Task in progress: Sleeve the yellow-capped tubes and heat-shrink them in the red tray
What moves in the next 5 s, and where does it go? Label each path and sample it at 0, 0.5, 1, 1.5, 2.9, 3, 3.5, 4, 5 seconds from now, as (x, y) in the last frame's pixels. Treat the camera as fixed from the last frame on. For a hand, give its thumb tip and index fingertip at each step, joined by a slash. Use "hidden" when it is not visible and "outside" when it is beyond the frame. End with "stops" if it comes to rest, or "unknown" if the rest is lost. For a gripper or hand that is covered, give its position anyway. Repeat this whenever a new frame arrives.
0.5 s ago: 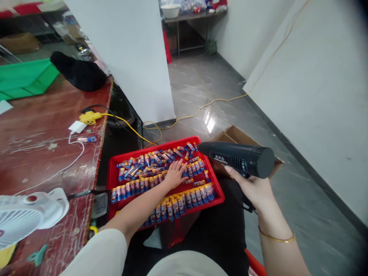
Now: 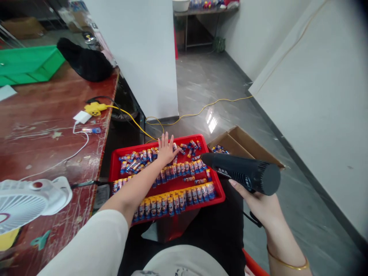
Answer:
black heat gun: (243, 171) (229, 174) (227, 173) (197, 167) (179, 166) (190, 170) (218, 181) (219, 182) (184, 175)
left hand: (180, 149)/(173, 137) (177, 179)/(176, 167) (155, 150)/(148, 139) (159, 190)/(162, 176) (148, 178)/(128, 177) (148, 177)/(127, 177) (142, 176)/(139, 176) (131, 156)/(124, 153) (131, 186)/(127, 182)
right hand: (234, 180)/(239, 171) (223, 187)/(226, 177) (220, 188)/(224, 175) (186, 180)/(190, 165) (171, 183)/(176, 165) (180, 185)/(185, 166) (209, 195)/(214, 175) (210, 195)/(215, 177) (181, 193)/(185, 178)

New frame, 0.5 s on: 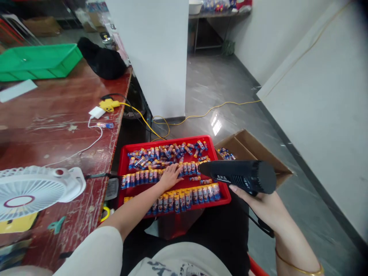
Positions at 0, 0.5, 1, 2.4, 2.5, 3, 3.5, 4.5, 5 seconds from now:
black heat gun: (239, 175) (237, 174) (210, 165) (192, 163) (203, 167) (228, 181) (228, 181) (194, 173) (189, 173)
left hand: (183, 178)/(182, 166) (163, 148)/(156, 137) (164, 187)/(168, 174) (154, 175)/(135, 172) (155, 174)/(134, 172) (148, 172)/(145, 172) (139, 152)/(133, 149) (138, 182)/(134, 177) (140, 156)/(136, 149)
right hand: (233, 186)/(235, 178) (230, 187)/(233, 175) (199, 176)/(202, 163) (184, 178)/(188, 162) (193, 181)/(197, 164) (219, 193)/(223, 174) (220, 193)/(224, 177) (190, 189)/(194, 176) (185, 189)/(190, 173)

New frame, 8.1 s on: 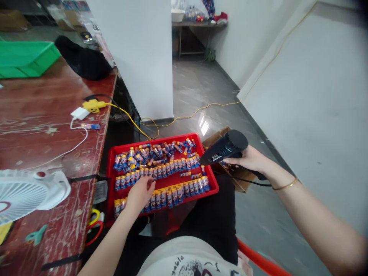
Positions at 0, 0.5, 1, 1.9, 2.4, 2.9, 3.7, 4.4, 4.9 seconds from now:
black heat gun: (225, 148) (239, 145) (233, 146) (224, 148) (235, 141) (232, 144) (228, 148) (235, 147) (209, 148)
left hand: (155, 182)/(155, 181) (191, 172)/(191, 159) (189, 167)/(189, 159) (174, 160)/(174, 158) (182, 149)/(178, 152) (199, 168)/(200, 158) (173, 173)/(163, 163) (199, 168)/(180, 162) (160, 178)/(142, 176)
right hand: (224, 160)/(224, 151) (237, 156)/(237, 151) (231, 156)/(232, 150) (221, 157)/(220, 152) (230, 151)/(231, 146) unknown

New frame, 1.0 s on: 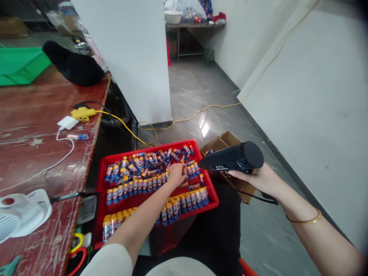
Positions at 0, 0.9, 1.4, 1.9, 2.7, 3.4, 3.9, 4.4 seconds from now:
black heat gun: (233, 159) (223, 163) (235, 154) (233, 157) (228, 162) (235, 162) (206, 163) (237, 162)
left hand: (187, 177)/(187, 169) (170, 171)/(170, 168) (179, 157)/(175, 161) (197, 178)/(198, 167) (169, 184)/(158, 173) (197, 179)/(177, 172) (155, 191)/(136, 188) (194, 189)/(188, 174)
right hand: (231, 171)/(232, 163) (219, 175)/(219, 166) (230, 166)/(232, 158) unknown

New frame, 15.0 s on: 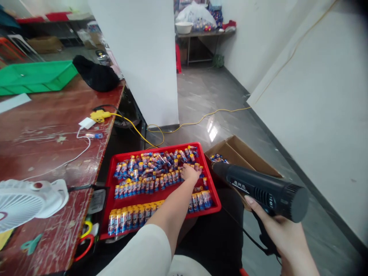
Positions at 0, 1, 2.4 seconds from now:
black heat gun: (260, 189) (209, 165) (149, 180)
left hand: (196, 168)/(189, 166) (158, 168)/(156, 162) (112, 211)/(116, 207)
right hand: (247, 197)/(253, 188) (204, 177)/(206, 167) (143, 196)/(152, 183)

